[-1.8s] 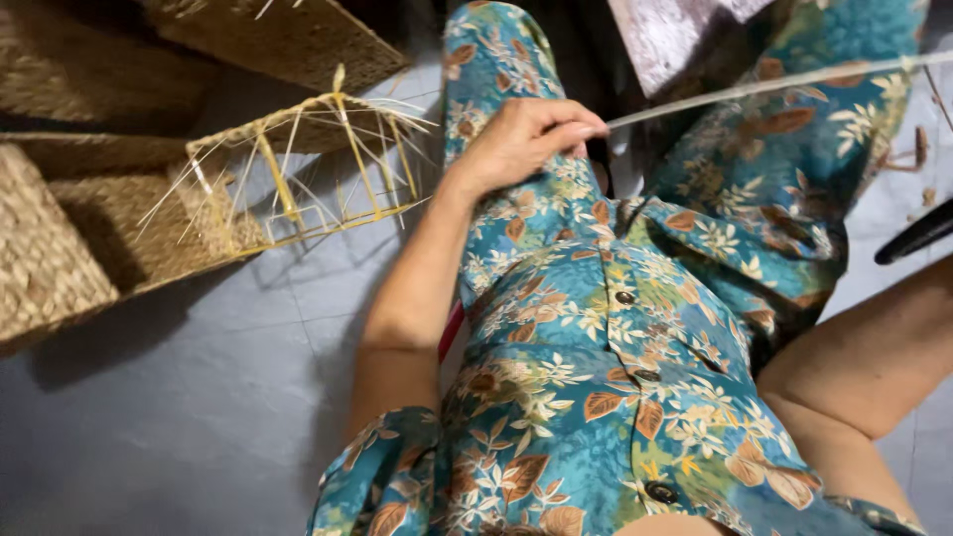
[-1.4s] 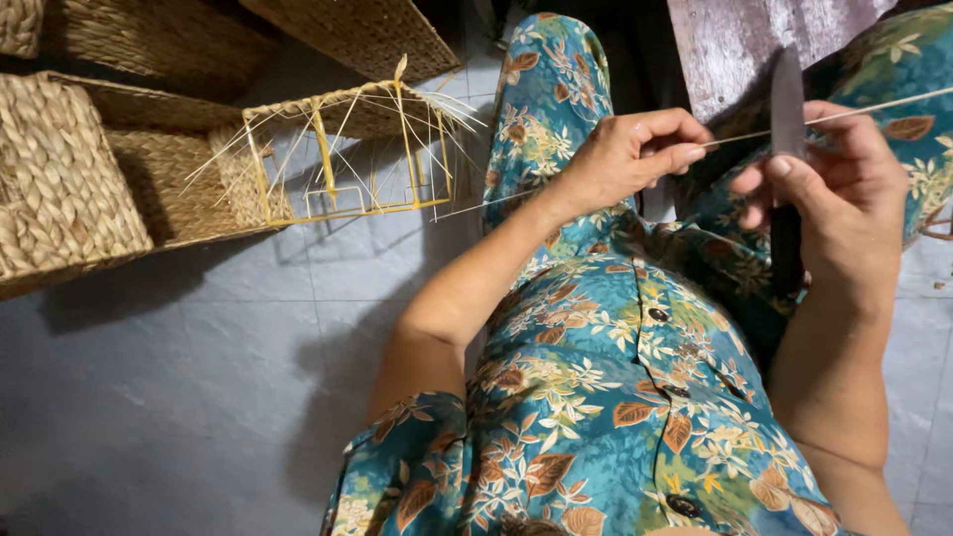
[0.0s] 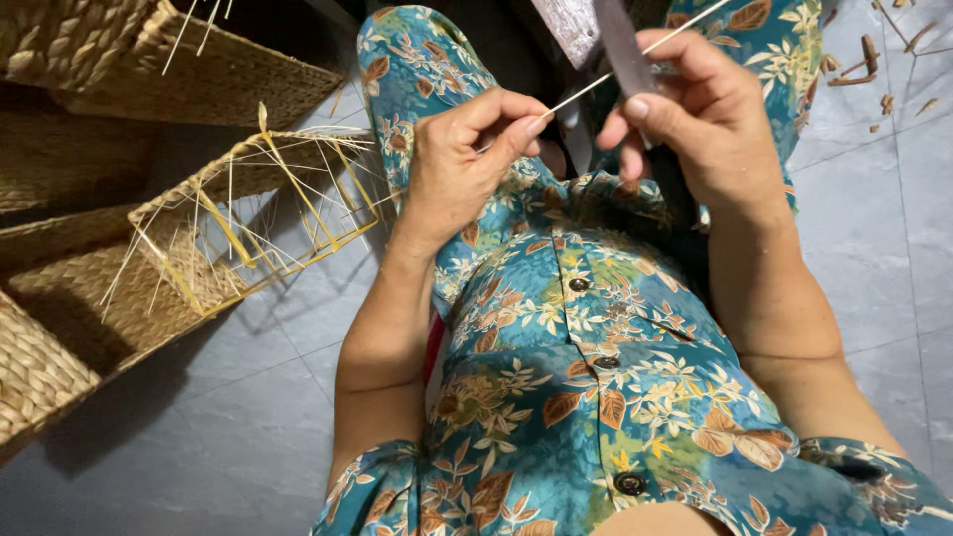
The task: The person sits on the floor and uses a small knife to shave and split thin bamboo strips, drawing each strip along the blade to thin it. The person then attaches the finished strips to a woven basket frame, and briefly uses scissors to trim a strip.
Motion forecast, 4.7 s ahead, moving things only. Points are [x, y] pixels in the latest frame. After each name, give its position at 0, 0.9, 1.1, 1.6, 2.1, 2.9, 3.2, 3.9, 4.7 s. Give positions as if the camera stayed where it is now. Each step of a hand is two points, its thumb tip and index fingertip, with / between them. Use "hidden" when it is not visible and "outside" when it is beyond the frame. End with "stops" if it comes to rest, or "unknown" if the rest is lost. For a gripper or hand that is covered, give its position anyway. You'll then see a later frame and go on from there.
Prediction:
small black-handled knife: [646, 107] [626, 117] [622, 114] [663, 103] [609, 116] [877, 123] [909, 86] outside outside
thin bamboo strip: [581, 92] [575, 101] [571, 100] [586, 91] [577, 101] [562, 50] [581, 33] outside [208, 68]
left hand: [537, 118]/[542, 111] [535, 125]/[536, 118] [534, 123]/[534, 118] [541, 120]/[542, 112] [539, 125]/[542, 118] [404, 143]/[408, 137] [361, 163]/[364, 153] outside [193, 189]/[195, 179]
right hand: [636, 99]/[632, 59] [622, 115]/[626, 67] [620, 114]/[618, 63] [664, 90]/[673, 45] [611, 124]/[603, 67] outside outside outside outside

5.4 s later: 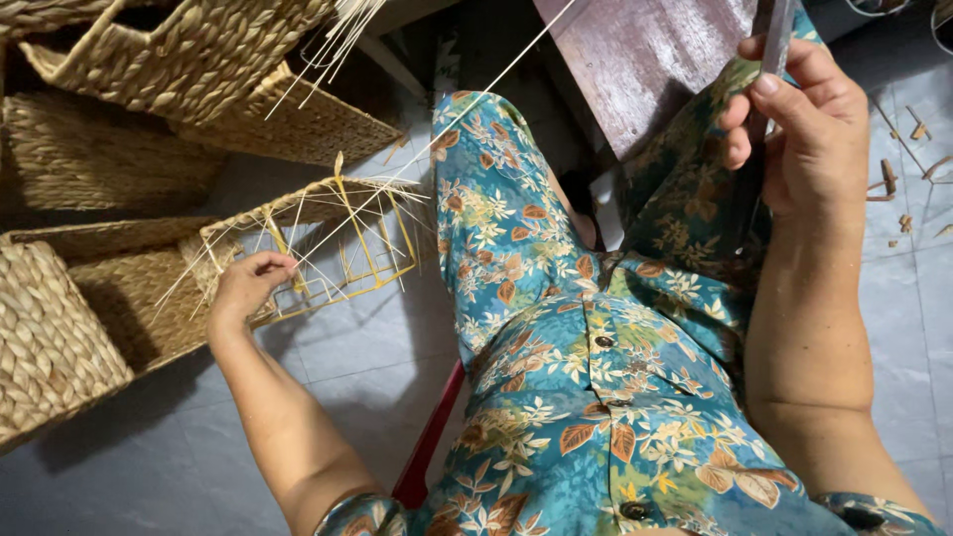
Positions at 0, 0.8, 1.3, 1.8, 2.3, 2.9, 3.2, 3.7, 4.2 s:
small black-handled knife: [761, 112] [664, 134] [618, 214] [679, 286] [737, 361] [732, 459] [739, 514] outside outside
thin bamboo strip: [432, 143] [484, 140] stops
thin bamboo strip: hidden hidden hidden hidden [431, 274] outside outside outside outside
left hand: [295, 270]/[296, 260] [409, 18]/[402, 2] unknown
right hand: [763, 82]/[754, 65] [653, 114]/[641, 86] [606, 201]/[594, 178] [650, 281]/[639, 254] [738, 344]/[716, 333] [732, 445]/[717, 414] [738, 505]/[718, 464] outside outside

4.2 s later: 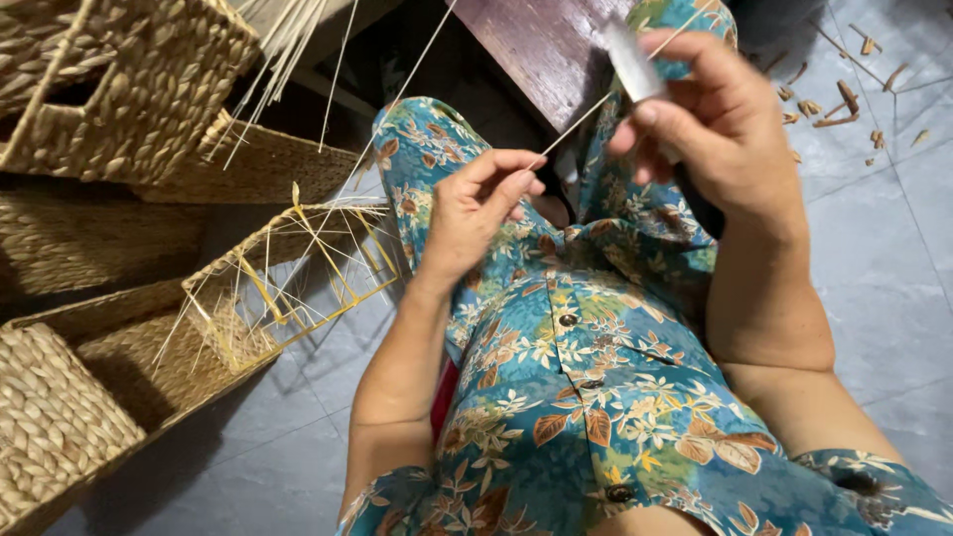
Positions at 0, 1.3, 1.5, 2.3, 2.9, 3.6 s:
small black-handled knife: [663, 122] [635, 132] [672, 128] [665, 133] [541, 160] [642, 129]
thin bamboo strip: [588, 113] [556, 121] [555, 110] [546, 111] stops
left hand: [526, 175]/[536, 160] [499, 165]/[503, 152] [479, 160]/[482, 150] [474, 160]/[475, 153] [494, 151]/[498, 148] [465, 163]/[469, 160]
right hand: [643, 116]/[640, 59] [645, 104]/[645, 73] [653, 80]/[655, 62] [655, 74]/[653, 66] [535, 162]/[520, 123] [624, 96]/[624, 44]

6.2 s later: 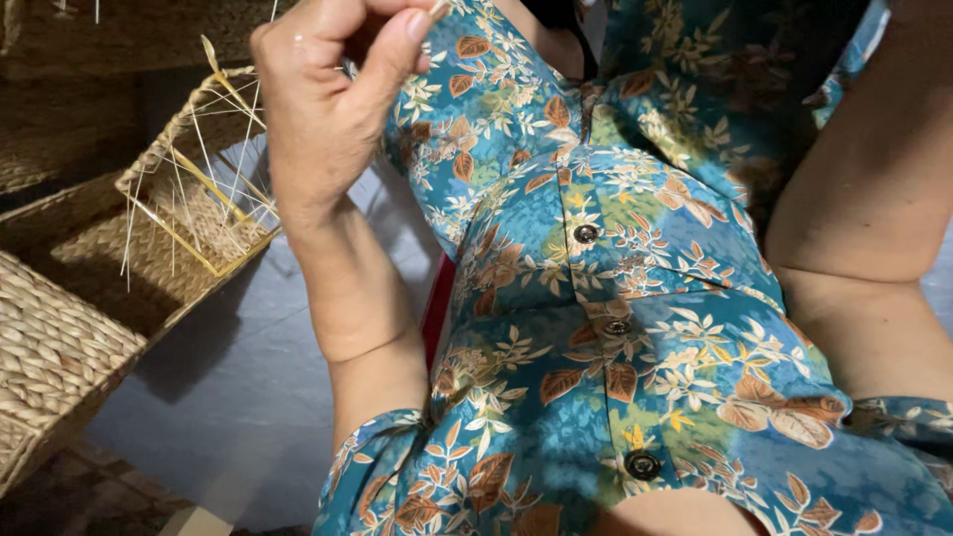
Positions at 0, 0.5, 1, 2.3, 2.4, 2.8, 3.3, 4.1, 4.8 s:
small black-handled knife: hidden [735, 38] outside outside outside outside outside outside outside
thin bamboo strip: [439, 7] outside outside outside outside outside outside outside outside
left hand: [421, 9]/[427, 7] [423, 4]/outside [450, 20]/outside [511, 11]/outside outside outside outside outside outside

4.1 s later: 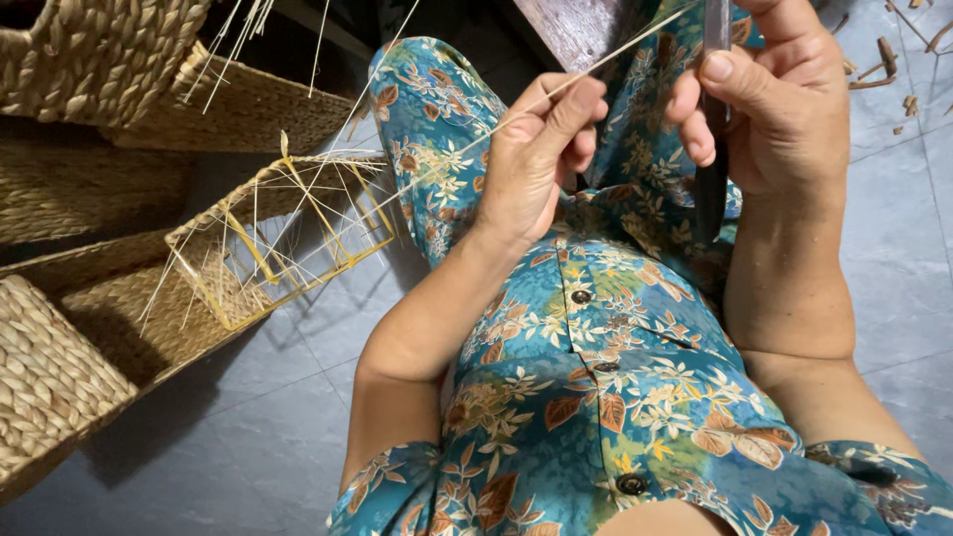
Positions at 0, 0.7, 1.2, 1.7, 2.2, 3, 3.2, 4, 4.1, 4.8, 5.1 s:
small black-handled knife: [713, 112] [703, 115] [684, 105] [729, 100] [626, 119] [724, 71] [669, 106] [797, 79] [743, 89] [854, 121] [805, 81]
thin bamboo strip: [558, 89] [599, 71] [617, 50] [551, 92] [632, 27] [628, 53] [635, 49] [648, 62] [650, 59] [612, 45] [604, 50]
left hand: [583, 97]/[593, 96] [611, 81]/[593, 24] [601, 33]/[591, 33] [381, 36]/[390, 53] [568, 82]/[574, 68] [517, 135]/[525, 101] [570, 107]/[576, 86] [517, 155]/[519, 128] [548, 137]/[554, 115] [491, 125]/[501, 115] [524, 119]/[536, 119]
right hand: [718, 56]/outside [703, 71]/[704, 18] [682, 80]/[681, 35] [731, 50]/outside [612, 108]/[603, 47] [722, 52]/outside [662, 86]/[648, 30] [813, 33]/outside [746, 57]/outside outside/[931, 3] [815, 61]/outside

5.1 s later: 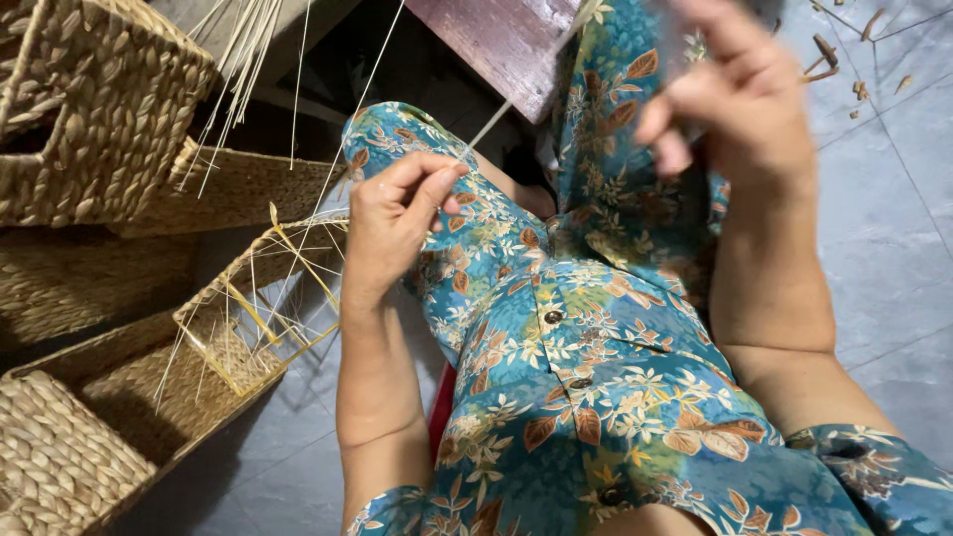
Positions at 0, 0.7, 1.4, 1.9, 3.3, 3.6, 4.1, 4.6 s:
small black-handled knife: [685, 104] [692, 72] [557, 155] [574, 131] [702, 116] [549, 159] [668, 96] [533, 165]
thin bamboo strip: [509, 103] [547, 105] [528, 109] [509, 122] [503, 109] [542, 99] [527, 105] [529, 92]
left hand: [451, 171]/[463, 169] [447, 184]/[455, 187] [476, 159]/[488, 158] [464, 159]/[470, 158] [447, 159]/[450, 161] [485, 145]/[488, 145] [446, 162]/[449, 163] [472, 141]/[475, 141]
right hand: [687, 87]/[672, 6] [691, 48]/[683, 15] [552, 153]/[530, 105] [564, 120]/[555, 79] [705, 32]/[695, 48] [544, 155]/[523, 105] [661, 52]/[653, 34] [519, 163]/[503, 122]

